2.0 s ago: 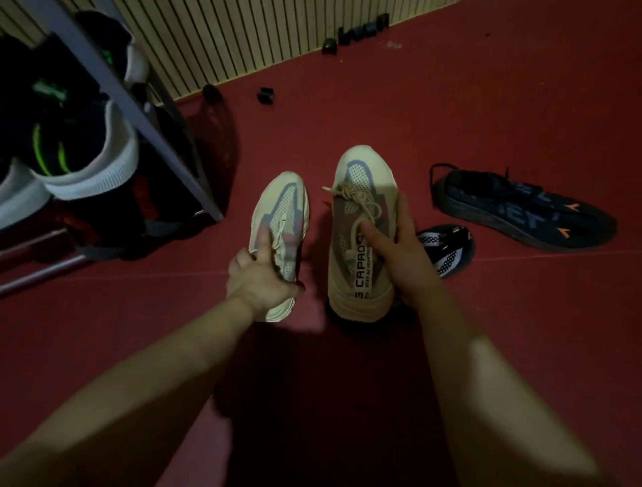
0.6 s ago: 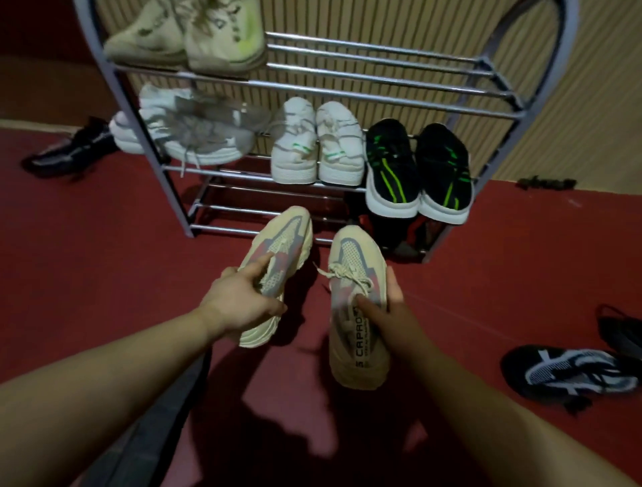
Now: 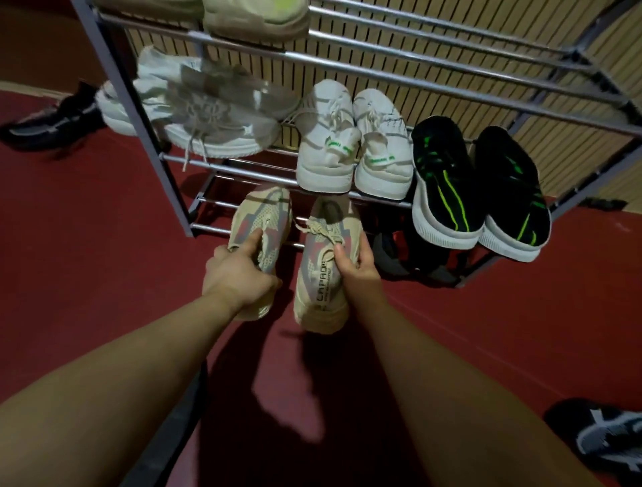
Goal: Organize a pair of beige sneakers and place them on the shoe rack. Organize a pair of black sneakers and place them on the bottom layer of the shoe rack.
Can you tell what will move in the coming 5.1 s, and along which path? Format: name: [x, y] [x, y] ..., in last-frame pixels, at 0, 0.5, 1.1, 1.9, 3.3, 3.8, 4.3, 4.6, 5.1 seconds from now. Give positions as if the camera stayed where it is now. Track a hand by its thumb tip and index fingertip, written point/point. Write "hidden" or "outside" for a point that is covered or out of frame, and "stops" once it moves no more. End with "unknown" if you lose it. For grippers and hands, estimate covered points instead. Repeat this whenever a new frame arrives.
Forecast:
beige sneaker with grey and pink panels: [260, 241] [273, 238] [273, 241] [296, 225] stops
beige sneaker with grey and pink panels: [328, 261] [330, 261] [331, 260] [347, 236] [353, 230] stops
black sneaker with orange marks: [171, 432] [171, 432] [171, 432] [171, 432] [165, 437] [286, 307] [349, 307] [377, 325] [512, 368]
left hand: [279, 275]/[259, 222] [296, 296]/[283, 230] [278, 314]/[259, 246] [311, 278]/[286, 231] [222, 376]/[191, 317] [244, 294]/[290, 272] [335, 345]/[301, 282] [389, 402]/[381, 307] [535, 451]/[549, 355]
right hand: [333, 250]/[352, 230] [326, 270]/[341, 254] [304, 328]/[352, 276] [332, 284]/[367, 263] [313, 343]/[343, 311] [315, 366]/[307, 332] [361, 373]/[363, 341] [403, 386]/[401, 360] outside

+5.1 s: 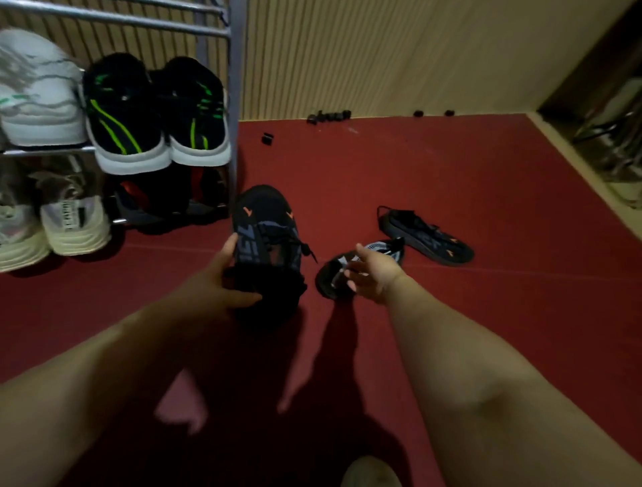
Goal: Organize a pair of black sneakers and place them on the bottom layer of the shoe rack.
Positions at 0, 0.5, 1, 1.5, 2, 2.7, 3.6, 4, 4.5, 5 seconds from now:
black sneaker with orange marks: [267, 256] [356, 194] [380, 188] [427, 220] [419, 260] [366, 231] [138, 270] outside outside outside
black sneaker with orange marks: [425, 237] [425, 237] [432, 242] [457, 294] [460, 328] [425, 244] [219, 254] [75, 258] outside outside
left hand: [255, 299]/[249, 229] [340, 227]/[330, 174] [362, 212]/[356, 169] [407, 246]/[403, 196] [400, 288]/[391, 234] [347, 281]/[334, 212] [130, 330]/[104, 242] outside outside outside
right hand: [352, 247]/[343, 256] [403, 223]/[415, 205] [421, 226]/[408, 225] [481, 328]/[460, 326] [435, 355]/[484, 341] [411, 282]/[457, 243] [215, 311]/[247, 237] [74, 315]/[112, 226] outside outside

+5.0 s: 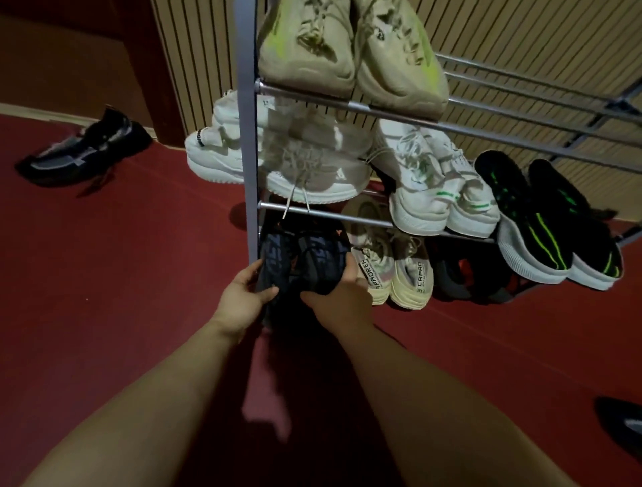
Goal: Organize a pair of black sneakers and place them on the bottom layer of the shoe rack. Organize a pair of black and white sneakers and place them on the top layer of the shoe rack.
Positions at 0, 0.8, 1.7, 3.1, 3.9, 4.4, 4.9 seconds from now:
black sneaker with orange marks: [280, 266] [288, 242] [283, 253] [283, 247] stops
black sneaker with orange marks: [324, 263] [349, 243] [325, 257] stops
black and white mesh sneaker: [622, 424] [622, 424] [622, 424] [622, 424] [622, 424] [611, 429] [415, 387]
left hand: [277, 291]/[264, 259] [295, 269]/[265, 240] [299, 272]/[261, 252] [439, 351]/[412, 275] [633, 398]/[588, 330] [575, 370]/[543, 318] [444, 398]/[382, 334]
right hand: [299, 292]/[348, 250] [326, 258]/[363, 233] [311, 295]/[333, 234] [455, 370]/[449, 299] outside/[637, 387] [600, 432]/[588, 379] [426, 367]/[410, 338]

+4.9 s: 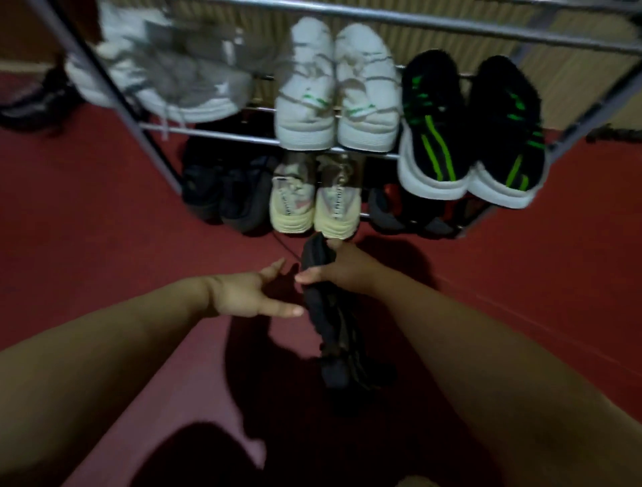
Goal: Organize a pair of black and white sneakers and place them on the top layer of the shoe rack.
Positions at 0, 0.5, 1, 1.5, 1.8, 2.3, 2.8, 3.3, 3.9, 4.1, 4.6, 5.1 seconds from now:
black and white mesh sneaker: [333, 313] [136, 270] outside outside [27, 88] [140, 139] [147, 145] [127, 148] [125, 148] [124, 148] [96, 101] [23, 47]
black and white mesh sneaker: [38, 102] [38, 102] [38, 102] [38, 102] [38, 102] [38, 102] [69, 117] outside [5, 148] [9, 149] [3, 94] outside
left hand: [305, 312]/[284, 259] [43, 294]/[134, 264] outside outside outside [54, 84]/[25, 54] [77, 114]/[76, 67] outside/[5, 134] [23, 167]/outside [25, 168]/outside [13, 111]/outside outside
right hand: [287, 282]/[310, 263] [24, 202]/[112, 179] outside outside outside/[38, 66] [92, 147]/[134, 120] [98, 152]/[135, 121] [60, 162]/[113, 136] [66, 165]/[113, 137] [66, 166]/[114, 135] [29, 121]/[89, 91] outside/[40, 34]

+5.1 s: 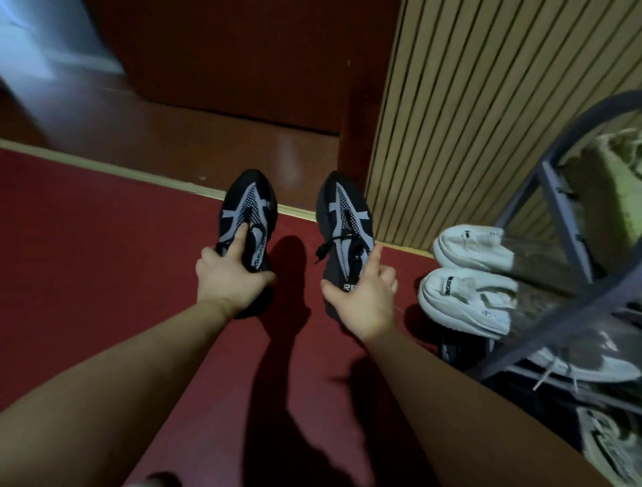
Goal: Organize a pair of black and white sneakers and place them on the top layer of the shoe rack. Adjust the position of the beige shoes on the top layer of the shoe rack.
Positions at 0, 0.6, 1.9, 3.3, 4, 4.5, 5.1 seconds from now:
black and white mesh sneaker: [345, 239] [383, 296] hidden outside outside stops
black and white mesh sneaker: [247, 239] [165, 355] hidden outside stops
beige and lime shoe: [610, 196] [610, 196] [610, 196] [610, 196] [560, 224] [628, 213] outside
left hand: [273, 266]/[241, 218] [272, 327]/[233, 261] unknown
right hand: [321, 279]/[380, 239] [355, 350]/[442, 291] unknown

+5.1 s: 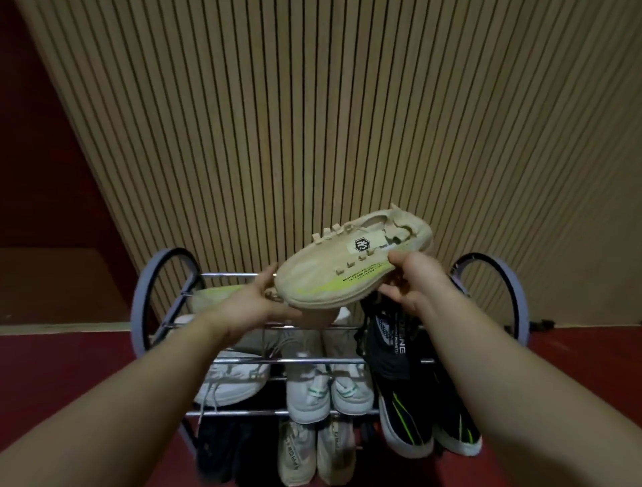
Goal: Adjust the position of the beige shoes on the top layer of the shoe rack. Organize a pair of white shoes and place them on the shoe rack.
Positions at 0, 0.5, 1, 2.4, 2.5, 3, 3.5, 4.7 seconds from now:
beige and lime shoe with black logo: [351, 259] [286, 266] [272, 257] [232, 323] [235, 326] [216, 325] [219, 317] [240, 315]
beige and lime shoe: [251, 301] [289, 320] [289, 320] [282, 299] [283, 302] [267, 316] [258, 313] [287, 309]
left hand: [302, 313]/[287, 263] [218, 275]/[209, 254] [293, 316]/[228, 248] [231, 386]/[202, 318] [228, 393]/[206, 321] [202, 383]/[197, 337] [192, 365]/[183, 335] [154, 416]/[120, 390]
right hand: [383, 258]/[396, 254] [407, 231]/[390, 244] [309, 266]/[295, 253] [280, 339]/[312, 280] [290, 353]/[314, 283] [251, 381]/[289, 300] [237, 371]/[283, 299] [246, 379]/[254, 365]

